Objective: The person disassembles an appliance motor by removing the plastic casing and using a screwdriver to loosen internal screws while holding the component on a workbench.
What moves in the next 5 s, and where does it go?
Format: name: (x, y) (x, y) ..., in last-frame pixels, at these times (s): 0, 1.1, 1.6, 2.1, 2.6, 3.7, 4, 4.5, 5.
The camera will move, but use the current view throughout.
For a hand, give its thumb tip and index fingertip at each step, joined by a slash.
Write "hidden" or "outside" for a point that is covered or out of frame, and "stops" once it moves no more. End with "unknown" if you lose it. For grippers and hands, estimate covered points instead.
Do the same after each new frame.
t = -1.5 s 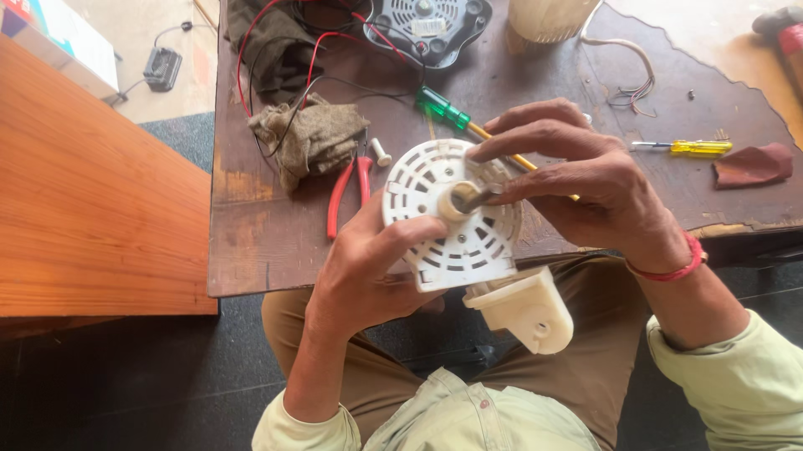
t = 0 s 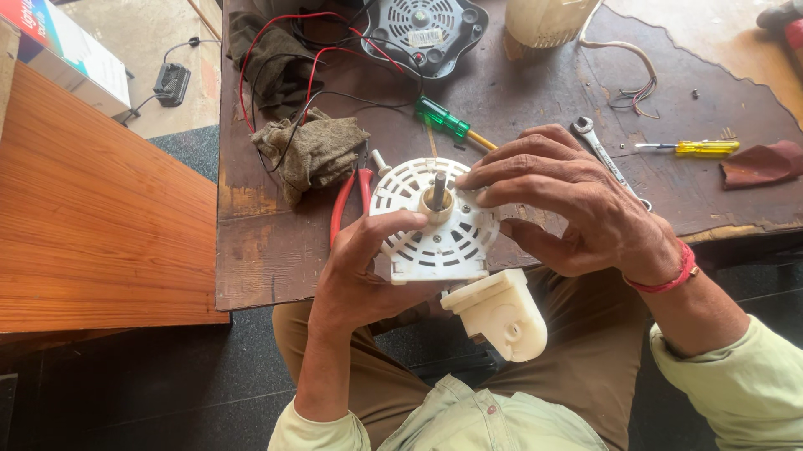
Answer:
fan motor with white plastic grille and bracket: (442, 232) (421, 228) (423, 229) stops
long screwdriver with green handle and yellow shaft: (483, 142) (513, 159) (725, 72) (555, 27) (530, 43) (512, 47) (492, 47) (475, 44) (475, 44)
right hand: (503, 230)/(476, 206) (528, 178)/(523, 157) (727, 83)/(685, 83) (527, 88)/(544, 45) (518, 96)/(534, 53) (505, 94)/(527, 52) (479, 103)/(526, 62) (456, 115)/(477, 65) (455, 119)/(493, 60)

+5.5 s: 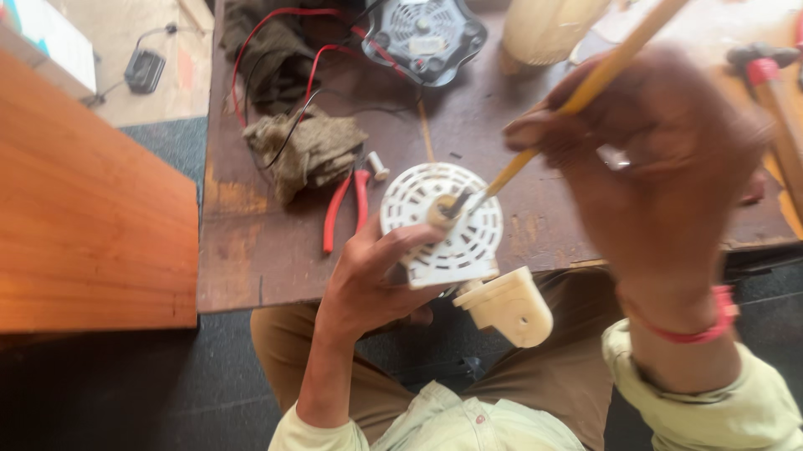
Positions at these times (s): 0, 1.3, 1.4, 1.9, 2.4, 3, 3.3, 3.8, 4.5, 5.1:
fan motor with white plastic grille and bracket: (445, 234) (444, 231) (443, 228) (461, 224) (462, 227) (452, 237) (450, 233) (448, 236) stops
long screwdriver with green handle and yellow shaft: (631, 46) (634, 55) (612, 54) (619, 86) (613, 63) (638, 68) (617, 77) (600, 41) (624, 57) (737, 132)
left hand: (445, 283)/(433, 231) (447, 282)/(436, 228) (446, 280)/(432, 229) (453, 277)/(443, 228) (454, 283)/(445, 232) (458, 286)/(447, 232) (449, 287)/(439, 237) (453, 286)/(441, 232) (452, 290)/(442, 236) (436, 285)/(414, 228)
right hand: (528, 120)/(558, 92) (554, 112)/(574, 58) (540, 117)/(575, 81) (548, 145)/(535, 136) (552, 119)/(554, 98) (556, 154)/(553, 130) (549, 124)/(549, 102) (518, 131)/(542, 96) (554, 143)/(562, 86) (636, 135)/(652, 95)

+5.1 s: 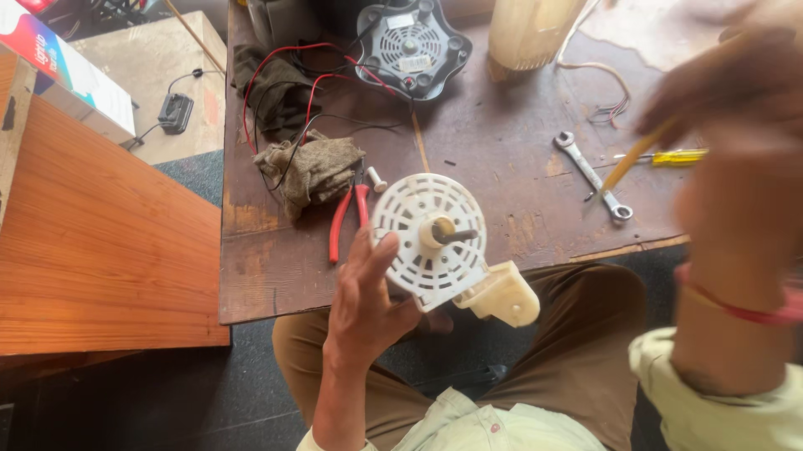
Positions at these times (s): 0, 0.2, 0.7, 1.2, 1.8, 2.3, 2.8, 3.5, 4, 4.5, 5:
fan motor with white plastic grille and bracket: (430, 243) (421, 230) (415, 222) (408, 236) (406, 228) (414, 240) (413, 234) (434, 277) (437, 306) (417, 319) (425, 298)
long screwdriver with green handle and yellow shaft: (690, 106) (514, 151) (486, 180) stops
left hand: (426, 285)/(390, 232) (421, 275)/(393, 233) (425, 262)/(395, 230) (431, 272)/(368, 236) (445, 300)/(384, 213) (447, 286)/(401, 214) (455, 318)/(413, 211) (461, 360)/(412, 225) (425, 321)/(393, 275) (345, 326)/(359, 273) (432, 322)/(394, 257)
right hand: (596, 120)/(605, 80) (522, 181)/(523, 151) (502, 250)/(486, 213) (464, 285)/(484, 231) (484, 265)/(487, 210) (496, 259)/(497, 210) (496, 261)/(498, 214) (508, 302)/(515, 272) (515, 354)/(524, 309) (530, 404)/(517, 347) (520, 306)/(525, 277)

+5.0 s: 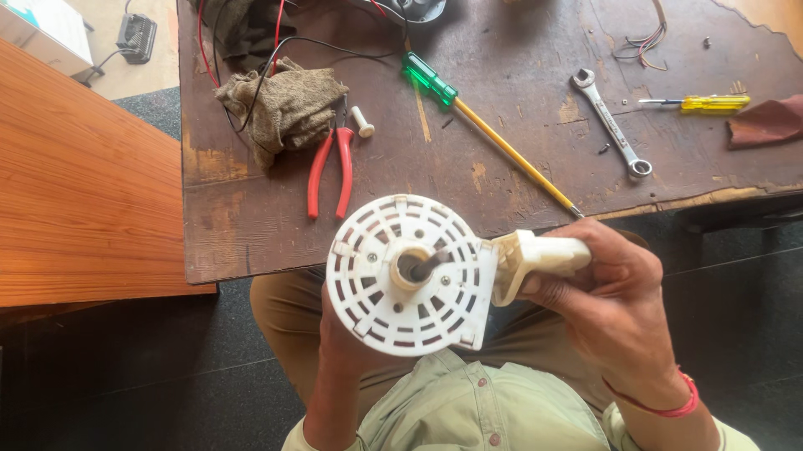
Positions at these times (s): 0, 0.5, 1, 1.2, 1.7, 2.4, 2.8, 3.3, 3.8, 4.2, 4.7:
fan motor with white plastic grille and bracket: (420, 273) (400, 242) (396, 233) (401, 234) (413, 236) (403, 247) (426, 238) (385, 222) (350, 224) (352, 234) (356, 242)
left hand: (427, 299)/(387, 227) (448, 297)/(394, 201) (447, 286)/(389, 192) (451, 294)/(401, 205) (444, 294)/(394, 203) (426, 289)/(376, 201) (383, 254)/(379, 199) (327, 241)/(364, 175) (323, 253)/(329, 191) (370, 283)/(355, 223) (363, 304)/(357, 234)
right hand: (525, 286)/(533, 255) (512, 255)/(511, 216) (512, 257)/(513, 188) (537, 234)/(525, 183) (541, 225)/(532, 182) (535, 232)/(530, 185) (605, 224)/(605, 156) (450, 315)/(462, 285) (420, 310)/(440, 243) (413, 289)/(449, 241) (435, 277)/(444, 243)

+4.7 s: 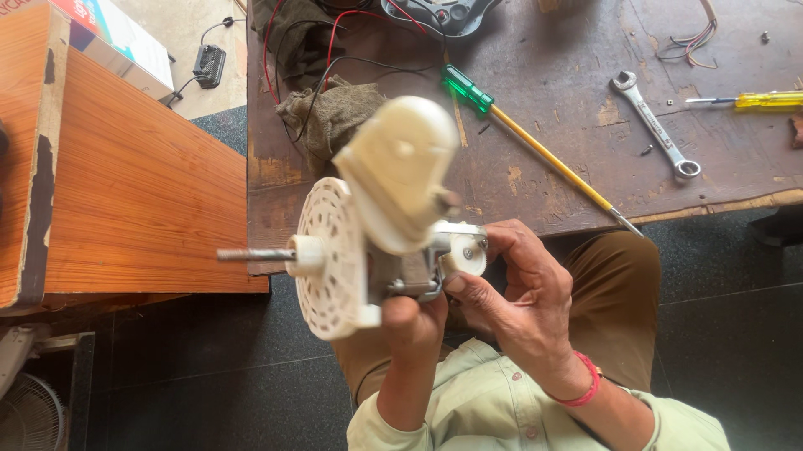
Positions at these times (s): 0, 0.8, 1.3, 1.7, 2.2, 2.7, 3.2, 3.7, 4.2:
fan motor with white plastic grille and bracket: (383, 244) (384, 242) (375, 245) (392, 212) (363, 195) (360, 212) (355, 219) (380, 200) (388, 203)
left hand: (388, 303)/(386, 238) (406, 286)/(379, 248) (432, 267)/(378, 259) (426, 237)/(397, 253) (366, 239)/(343, 176) (368, 284)/(344, 187) (351, 276)/(344, 168) (358, 239)/(357, 199) (380, 229)/(367, 174)
right hand: (454, 279)/(464, 247) (460, 284)/(461, 252) (485, 256)/(486, 215) (476, 233)/(474, 208) (475, 211)/(461, 182) (479, 248)/(490, 174) (476, 255)/(475, 226) (487, 224)/(482, 197) (448, 197)/(452, 183)

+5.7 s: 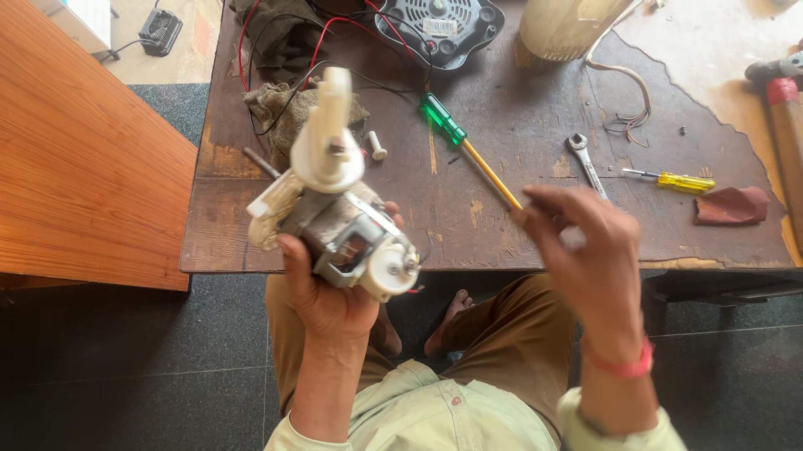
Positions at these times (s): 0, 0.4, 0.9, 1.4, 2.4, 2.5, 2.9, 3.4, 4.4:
fan motor with white plastic grille and bracket: (336, 219) (329, 231) (335, 216) (364, 230) (373, 183) (368, 178) (378, 173) (347, 170) (422, 155)
long screwdriver with green handle and yellow shaft: (492, 177) (492, 177) (695, 231) (694, 294) (647, 123) (644, 96) (637, 109) (638, 318) (530, 239)
left hand: (281, 248)/(334, 183) (271, 253)/(333, 190) (285, 236)/(339, 187) (314, 249)/(360, 189) (355, 199)/(340, 162) (363, 193)/(340, 156) (391, 194)/(362, 160) (333, 185)/(328, 147) (440, 159)/(427, 118)
right hand: (516, 215)/(526, 190) (532, 205)/(538, 195) (629, 259)/(618, 241) (624, 288)/(607, 286) (568, 153)/(577, 116) (559, 144)/(575, 98) (552, 158)/(557, 120) (569, 245)/(564, 231) (570, 194)/(547, 156)

